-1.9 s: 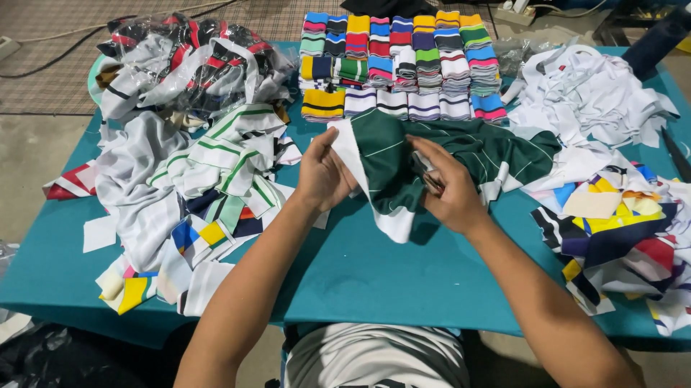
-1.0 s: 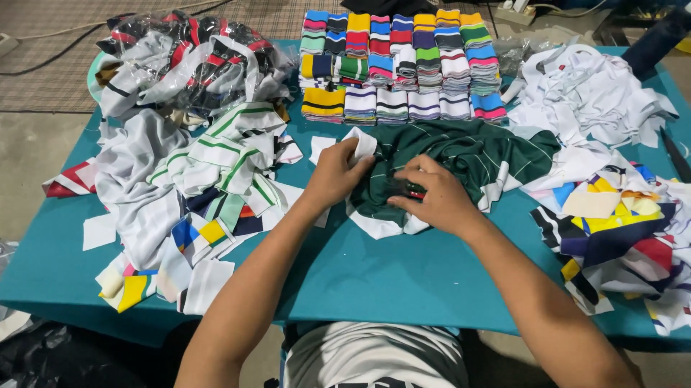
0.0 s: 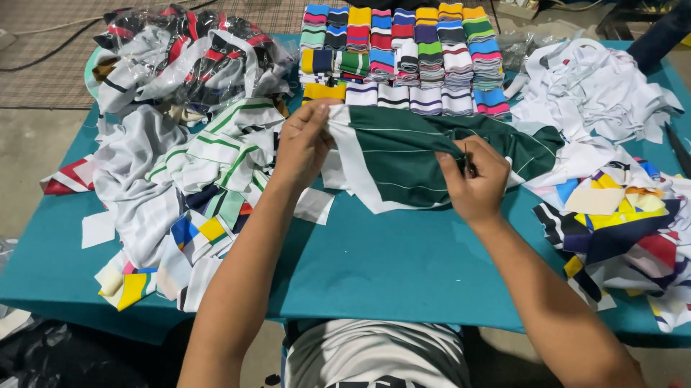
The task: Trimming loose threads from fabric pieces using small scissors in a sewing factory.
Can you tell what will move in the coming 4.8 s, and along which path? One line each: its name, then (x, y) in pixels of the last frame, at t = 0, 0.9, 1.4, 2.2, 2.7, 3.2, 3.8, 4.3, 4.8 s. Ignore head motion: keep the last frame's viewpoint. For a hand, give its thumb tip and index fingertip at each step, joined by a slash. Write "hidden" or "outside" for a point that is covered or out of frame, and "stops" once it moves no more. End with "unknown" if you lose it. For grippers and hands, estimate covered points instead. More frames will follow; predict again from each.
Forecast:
dark green striped fabric with white edges: (432, 156) (439, 156) (434, 153) (443, 153) (439, 147) (448, 151) (454, 152) stops
small red-handled thread snips: (466, 162) (474, 149) (456, 152) (458, 147) (458, 153) (398, 181) (405, 178) stops
left hand: (323, 108)/(335, 100) (364, 138)/(347, 143) (353, 135)/(352, 121) (392, 165)/(384, 123) (382, 158)/(376, 113) (378, 147)/(366, 104) (392, 166)/(388, 113) (392, 174)/(392, 118) (392, 171)/(390, 111)
right hand: (443, 146)/(440, 152) (450, 135)/(457, 126) (447, 141)/(436, 135) (452, 145)/(439, 135) (439, 142)/(438, 129) (406, 169)/(394, 200) (411, 169)/(402, 197) (412, 167)/(400, 198) (411, 168)/(406, 201)

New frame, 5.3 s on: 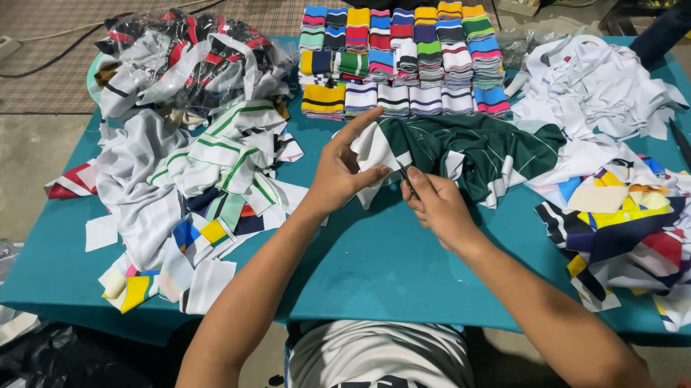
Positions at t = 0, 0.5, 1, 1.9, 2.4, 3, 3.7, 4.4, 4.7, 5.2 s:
left hand: (389, 169)/(380, 110) (387, 167)/(372, 106) (393, 175)/(381, 111) (392, 174)/(380, 111) (400, 177)/(389, 113) (401, 180)/(392, 116) (400, 184)/(391, 117) (402, 187)/(395, 120) (402, 186)/(393, 118) (406, 192)/(400, 123)

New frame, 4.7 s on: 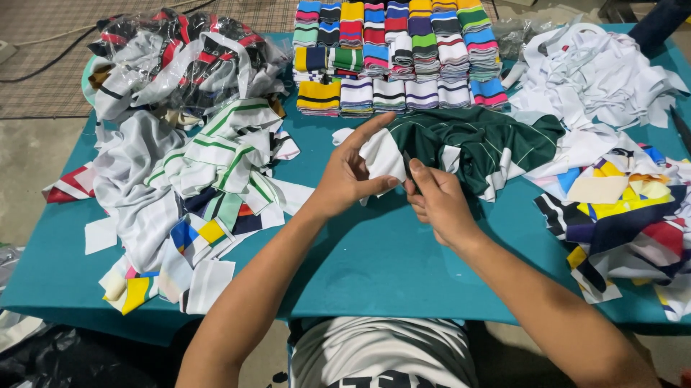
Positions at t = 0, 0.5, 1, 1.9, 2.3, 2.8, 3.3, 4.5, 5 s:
small red-handled thread snips: (410, 172) (413, 174) (412, 173) (412, 174) (413, 175) (415, 175) (415, 174) (415, 175) (443, 162)
left hand: (398, 181)/(387, 113) (402, 187)/(395, 118) (401, 186)/(396, 118) (401, 188)/(399, 120) (401, 190)/(400, 121) (405, 196)/(406, 126) (405, 199)/(411, 127) (398, 193)/(407, 126) (377, 144)/(389, 136)
right hand: (415, 161)/(407, 195) (416, 160)/(405, 193) (416, 159)/(407, 193) (416, 158)/(415, 194) (417, 157)/(416, 192) (417, 156)/(419, 196) (418, 157)/(414, 195) (419, 153)/(407, 190) (426, 166)/(438, 146)

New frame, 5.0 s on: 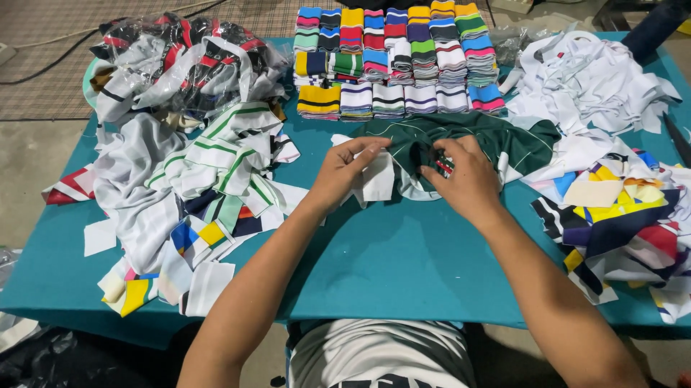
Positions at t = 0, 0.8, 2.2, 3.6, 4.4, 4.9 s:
dark green striped fabric with white edges: (448, 145) (440, 95) (441, 161) (443, 148) (445, 143) (445, 142)
small red-handled thread snips: (443, 165) (515, 26) (438, 135) (423, 143) (408, 178) (412, 167)
left hand: (378, 147)/(390, 139) (351, 54)/(361, 4) (396, 148)/(387, 104) (392, 137)/(386, 104) (391, 145)/(373, 87) (397, 151)/(377, 91)
right hand: (426, 168)/(438, 149) (477, 34)/(496, 22) (420, 151)/(422, 142) (402, 162)/(408, 152) (413, 153)/(395, 177) (416, 149)/(401, 161)

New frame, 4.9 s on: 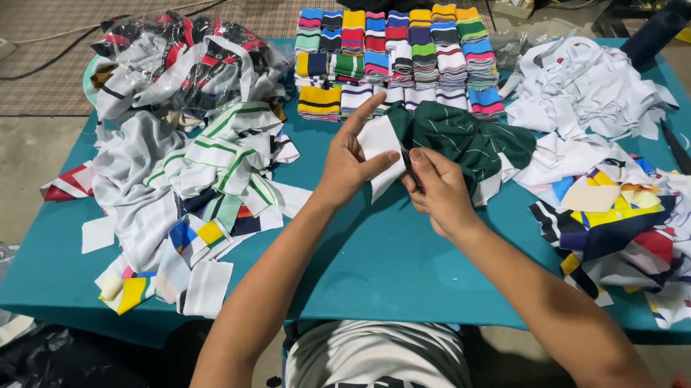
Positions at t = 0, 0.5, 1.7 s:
left hand: (397, 154)/(378, 94) (402, 156)/(384, 94) (404, 160)/(392, 102)
right hand: (415, 153)/(401, 164) (415, 152)/(401, 165) (418, 150)/(414, 169)

